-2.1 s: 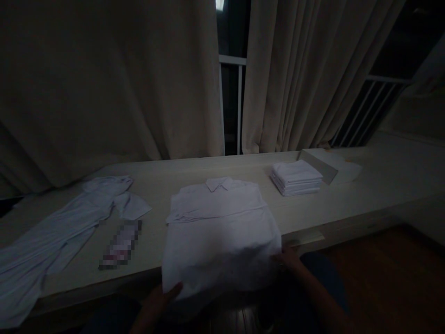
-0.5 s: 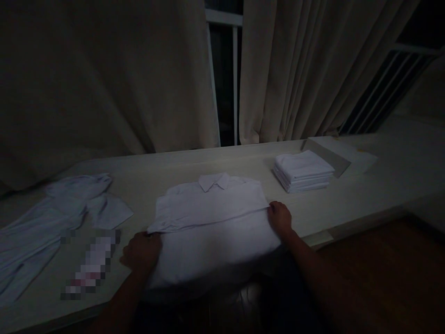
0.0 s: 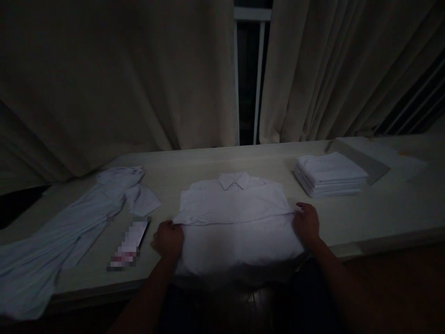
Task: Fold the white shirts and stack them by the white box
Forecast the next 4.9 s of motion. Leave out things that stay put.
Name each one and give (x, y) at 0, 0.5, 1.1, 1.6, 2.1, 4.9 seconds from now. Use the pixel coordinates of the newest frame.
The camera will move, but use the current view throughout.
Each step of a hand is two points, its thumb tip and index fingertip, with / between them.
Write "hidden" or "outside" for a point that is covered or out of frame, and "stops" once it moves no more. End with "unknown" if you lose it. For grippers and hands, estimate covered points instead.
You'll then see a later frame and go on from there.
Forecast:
left hand: (177, 224)/(171, 222) (186, 234)/(180, 223) (188, 235)/(186, 226) (188, 236)/(185, 226) (182, 235)/(183, 225) (192, 226)/(190, 212)
right hand: (297, 210)/(294, 203) (276, 216)/(281, 203) (276, 214)/(284, 200) (246, 240)/(242, 234) (188, 228)/(191, 221) (332, 114)/(335, 113)

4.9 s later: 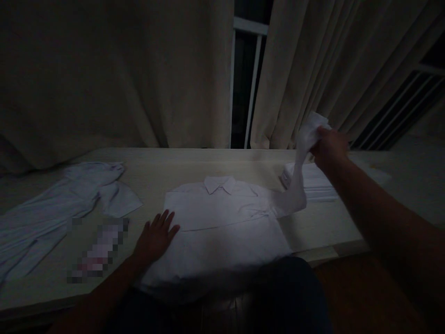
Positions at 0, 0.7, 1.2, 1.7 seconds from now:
left hand: (176, 229)/(174, 215) (169, 230)/(169, 222) unknown
right hand: (317, 128)/(319, 128) (167, 237)/(166, 230) (279, 234)/(278, 225) (264, 229)/(266, 219)

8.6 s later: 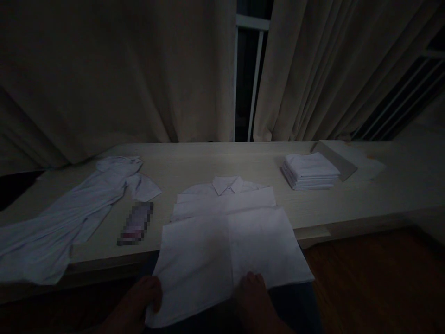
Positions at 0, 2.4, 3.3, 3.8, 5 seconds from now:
white collared shirt: (228, 246) (225, 202) (225, 204) (227, 197) (225, 203)
left hand: (144, 320)/(155, 312) (177, 193)/(168, 194) (174, 226)/(171, 226) (185, 218)/(178, 214) (235, 226)/(229, 212)
right hand: (239, 301)/(237, 295) (274, 188)/(277, 190) (282, 211)/(282, 212) (281, 199)/(280, 198) (244, 201)/(245, 194)

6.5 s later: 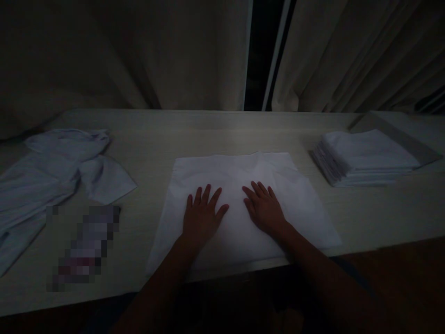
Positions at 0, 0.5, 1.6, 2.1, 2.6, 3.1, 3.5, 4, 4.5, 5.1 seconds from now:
white collared shirt: (240, 208) (241, 206) (236, 208) (232, 206) (229, 203) (234, 200) (238, 195) (237, 195) (233, 195) (232, 196)
left hand: (226, 207)/(219, 188) (199, 193)/(187, 179) (259, 240)/(253, 211) (254, 236)/(251, 208) (256, 234)/(249, 206) (248, 224)/(243, 205) (212, 218)/(205, 201) (189, 207)/(174, 192) (218, 226)/(220, 206) (218, 225)/(217, 205)
right hand: (248, 200)/(245, 188) (255, 196)/(255, 183) (233, 167)/(236, 158) (249, 239)/(248, 214) (307, 224)/(312, 208) (262, 211)/(263, 194) (267, 208)/(269, 192) (267, 208)/(269, 192) (217, 216)/(216, 198) (293, 213)/(297, 197)

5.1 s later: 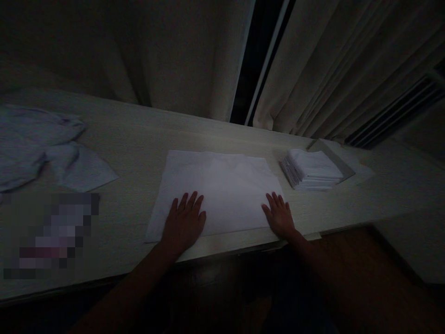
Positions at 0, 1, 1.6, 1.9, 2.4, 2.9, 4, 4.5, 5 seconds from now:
left hand: (204, 213)/(204, 197) (244, 257)/(250, 231) (230, 257)/(237, 235) (226, 256)/(224, 233) (169, 214)/(149, 216) (161, 207)/(155, 206) (156, 227)/(141, 225) (147, 239)/(137, 244) (144, 242)/(138, 243)
right hand: (264, 207)/(268, 195) (265, 208)/(272, 196) (266, 208)/(272, 196) (266, 208)/(273, 196) (266, 208)/(272, 196) (265, 208)/(272, 197) (164, 242)/(163, 220) (141, 230)/(145, 210) (148, 175)/(158, 164)

